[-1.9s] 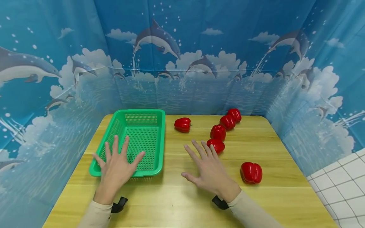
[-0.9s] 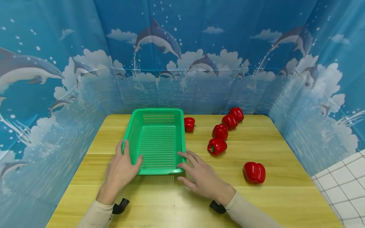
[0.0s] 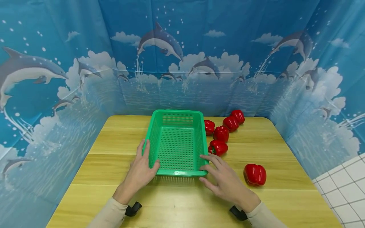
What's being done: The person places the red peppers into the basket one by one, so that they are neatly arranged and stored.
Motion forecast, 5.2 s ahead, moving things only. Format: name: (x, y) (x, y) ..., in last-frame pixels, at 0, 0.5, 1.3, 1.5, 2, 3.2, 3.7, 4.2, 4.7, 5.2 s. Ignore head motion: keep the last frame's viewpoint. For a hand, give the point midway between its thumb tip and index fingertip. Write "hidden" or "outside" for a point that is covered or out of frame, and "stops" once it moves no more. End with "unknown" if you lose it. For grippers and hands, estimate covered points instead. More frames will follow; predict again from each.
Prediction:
red bell pepper: (255, 175) (255, 175) (255, 175) (255, 175) (255, 174) (247, 164) (236, 156) (227, 147) (215, 137) (200, 129)
right hand: (205, 175) (216, 168) (253, 165) (254, 166) (253, 167) (248, 160) (238, 152) (230, 145) (217, 138) (204, 130)

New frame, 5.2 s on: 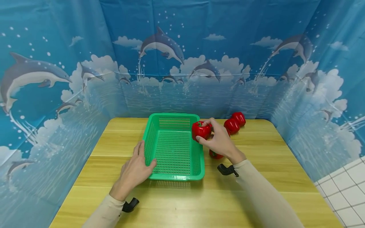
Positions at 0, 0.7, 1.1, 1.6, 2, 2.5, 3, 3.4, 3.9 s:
red bell pepper: (201, 131) (182, 124) (173, 123) (166, 126) (165, 128) (161, 128) stops
right hand: (205, 132) (186, 123) (176, 120) (168, 123) (167, 126) (167, 127) (168, 125) (171, 125) (178, 130)

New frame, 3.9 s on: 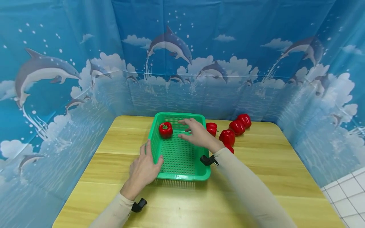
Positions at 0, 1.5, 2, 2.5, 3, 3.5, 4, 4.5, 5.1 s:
red bell pepper: (228, 150) (224, 152) (223, 153) (223, 153) (224, 154) (225, 154) (226, 154) (226, 151) (223, 144)
right hand: (184, 129) (224, 151) (224, 153) (225, 153) (226, 155) (228, 154) (229, 154) (228, 151) (226, 144)

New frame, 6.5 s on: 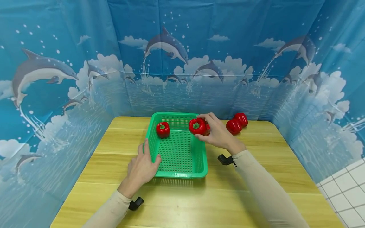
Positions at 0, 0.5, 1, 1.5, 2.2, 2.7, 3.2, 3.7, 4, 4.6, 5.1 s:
red bell pepper: (198, 127) (190, 123) (181, 122) (177, 121) (177, 124) (177, 126) stops
right hand: (202, 127) (193, 123) (185, 120) (181, 120) (181, 124) (182, 126) (184, 126) (184, 126) (184, 125) (185, 123) (187, 122)

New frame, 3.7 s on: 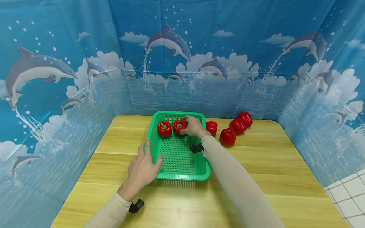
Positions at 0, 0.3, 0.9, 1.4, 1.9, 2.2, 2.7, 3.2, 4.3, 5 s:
right hand: (186, 125) (186, 124) (187, 122) (189, 122) (195, 121) (198, 122) (206, 121) (213, 122) (218, 126) (217, 127)

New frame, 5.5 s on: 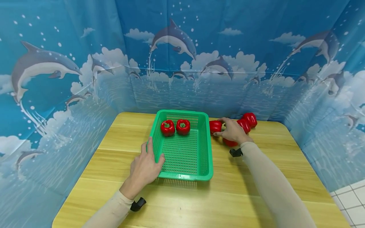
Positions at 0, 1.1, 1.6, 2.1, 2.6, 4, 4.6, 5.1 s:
red bell pepper: (216, 127) (219, 123) (220, 121) (221, 121) (218, 119) (208, 121) (198, 121) (189, 122)
right hand: (221, 127) (227, 123) (229, 121) (229, 120) (226, 118) (216, 120) (205, 120) (195, 121)

